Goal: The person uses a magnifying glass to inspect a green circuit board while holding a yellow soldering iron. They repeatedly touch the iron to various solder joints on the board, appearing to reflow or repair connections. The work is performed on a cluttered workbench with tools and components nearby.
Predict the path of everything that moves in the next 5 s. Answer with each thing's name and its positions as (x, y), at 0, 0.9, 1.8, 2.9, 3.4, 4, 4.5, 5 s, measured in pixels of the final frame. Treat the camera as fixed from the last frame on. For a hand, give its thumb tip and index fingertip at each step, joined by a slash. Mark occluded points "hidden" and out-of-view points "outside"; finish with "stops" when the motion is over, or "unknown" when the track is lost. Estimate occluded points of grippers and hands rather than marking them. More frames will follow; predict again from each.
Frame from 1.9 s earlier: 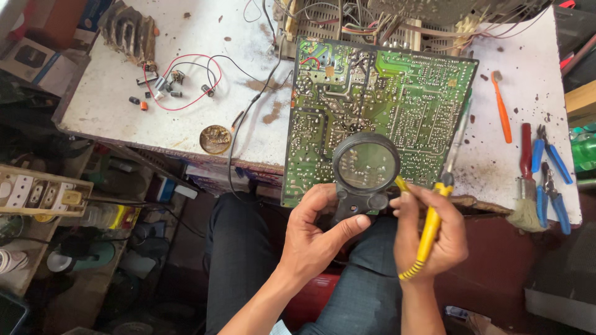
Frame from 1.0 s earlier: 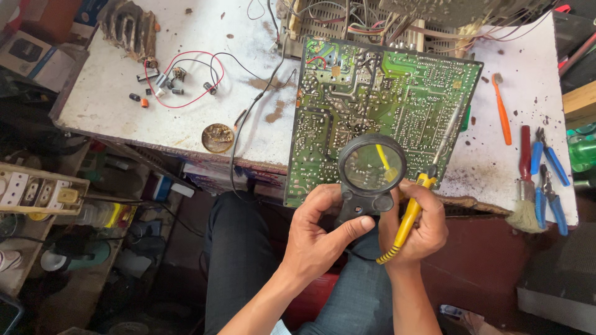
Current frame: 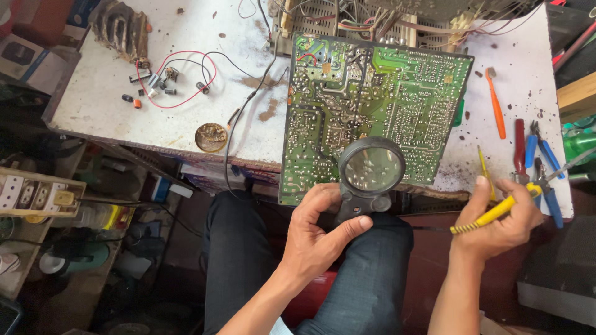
black magnifying glass: (370, 178) (366, 177) (366, 178) (366, 185) (367, 192) stops
yellow soldering iron: (514, 200) (422, 236) (418, 236) (411, 254) (413, 258) (411, 253) stops
left hand: (369, 225)/(359, 199) (366, 225)/(357, 201) (367, 226)/(357, 202) (366, 233)/(356, 208) (366, 240)/(357, 214) stops
right hand: (485, 184)/(500, 187) (417, 231)/(419, 214) (415, 228)/(416, 214) (406, 248)/(410, 232) (406, 253)/(411, 238) (406, 249)/(410, 233) stops

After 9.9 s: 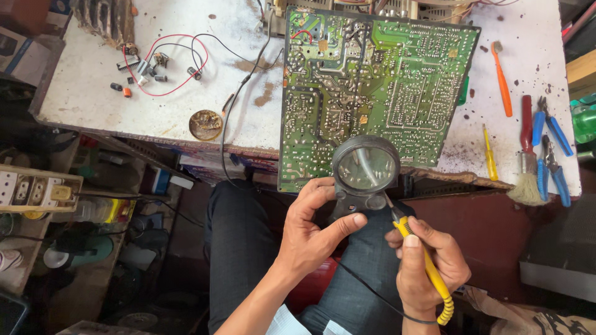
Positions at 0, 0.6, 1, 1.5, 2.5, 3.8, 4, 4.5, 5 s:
yellow soldering iron: (413, 240) (409, 240) (409, 245) (400, 245) (394, 248) (394, 245) stops
right hand: (411, 236)/(413, 224) (405, 235)/(408, 223) (403, 241)/(409, 226) (392, 238)/(397, 224) (385, 237)/(388, 223) (386, 235)/(391, 223) (388, 235)/(392, 223) stops

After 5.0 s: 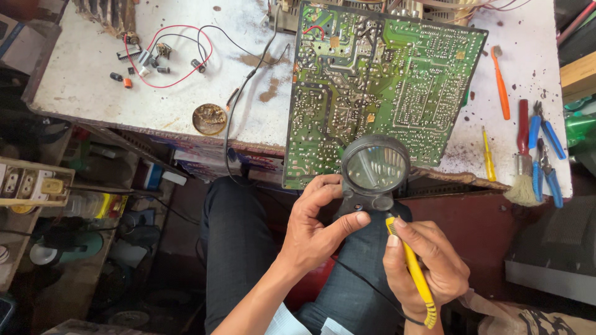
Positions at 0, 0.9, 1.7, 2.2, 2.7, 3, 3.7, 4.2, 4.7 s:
black magnifying glass: (374, 175) (374, 175) (374, 175) (373, 174) (374, 174) (374, 174) (374, 173) (373, 174) (358, 171)
yellow soldering iron: (402, 241) (405, 241) (403, 240) (405, 238) (425, 229) (425, 228) (400, 238) (402, 238) (516, 208)
left hand: (368, 222)/(353, 197) (368, 221)/(356, 196) (367, 222)/(355, 198) (367, 220)/(355, 197) (368, 220)/(357, 197) (368, 220)/(356, 197) (368, 220)/(356, 197) (367, 221)/(354, 196) (356, 214)/(353, 192)
right hand: (396, 232)/(400, 218) (398, 231)/(402, 218) (397, 230)/(401, 216) (398, 230)/(404, 216) (421, 225)/(422, 211) (422, 225)/(423, 210) (394, 227)/(398, 214) (395, 228)/(401, 216) (519, 192)/(516, 179)

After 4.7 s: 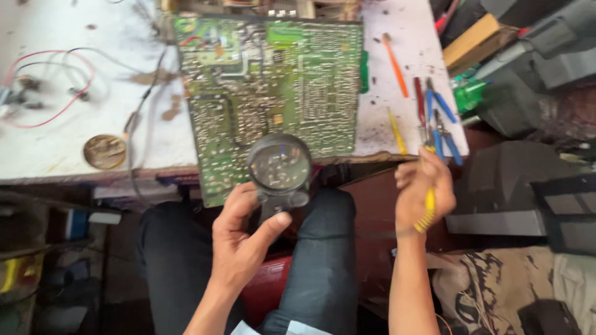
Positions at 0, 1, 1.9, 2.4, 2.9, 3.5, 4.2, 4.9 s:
black magnifying glass: (280, 175) (292, 171) stops
yellow soldering iron: (429, 175) (343, 177) (333, 180) (334, 182) (336, 185) (330, 183) (367, 182) (424, 184)
small yellow screwdriver: (397, 133) (304, 159) (300, 161) (302, 162) (297, 165) (297, 164) (332, 165) (392, 136)
right hand: (428, 161)/(424, 149) (318, 178)/(333, 169) (311, 180)/(323, 169) (311, 181)/(323, 172) (309, 184)/(324, 174) (308, 183)/(322, 175) (339, 177)/(359, 173) (435, 191)/(442, 168)

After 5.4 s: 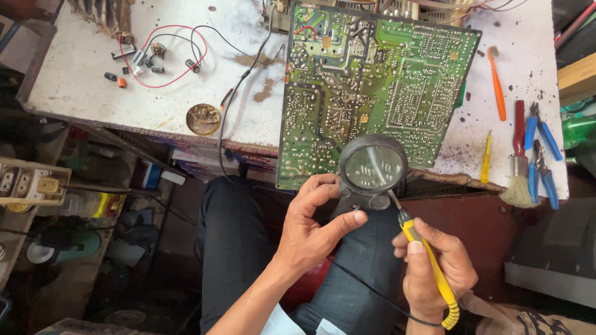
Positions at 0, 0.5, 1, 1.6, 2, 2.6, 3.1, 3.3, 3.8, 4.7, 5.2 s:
yellow soldering iron: (420, 243) (415, 237) (403, 241) (406, 242) (412, 240) stops
right hand: (417, 242)/(420, 226) (411, 235)/(412, 218) (397, 237)/(402, 220) (400, 238)/(404, 222) (410, 239)/(412, 221) (407, 239)/(409, 222) stops

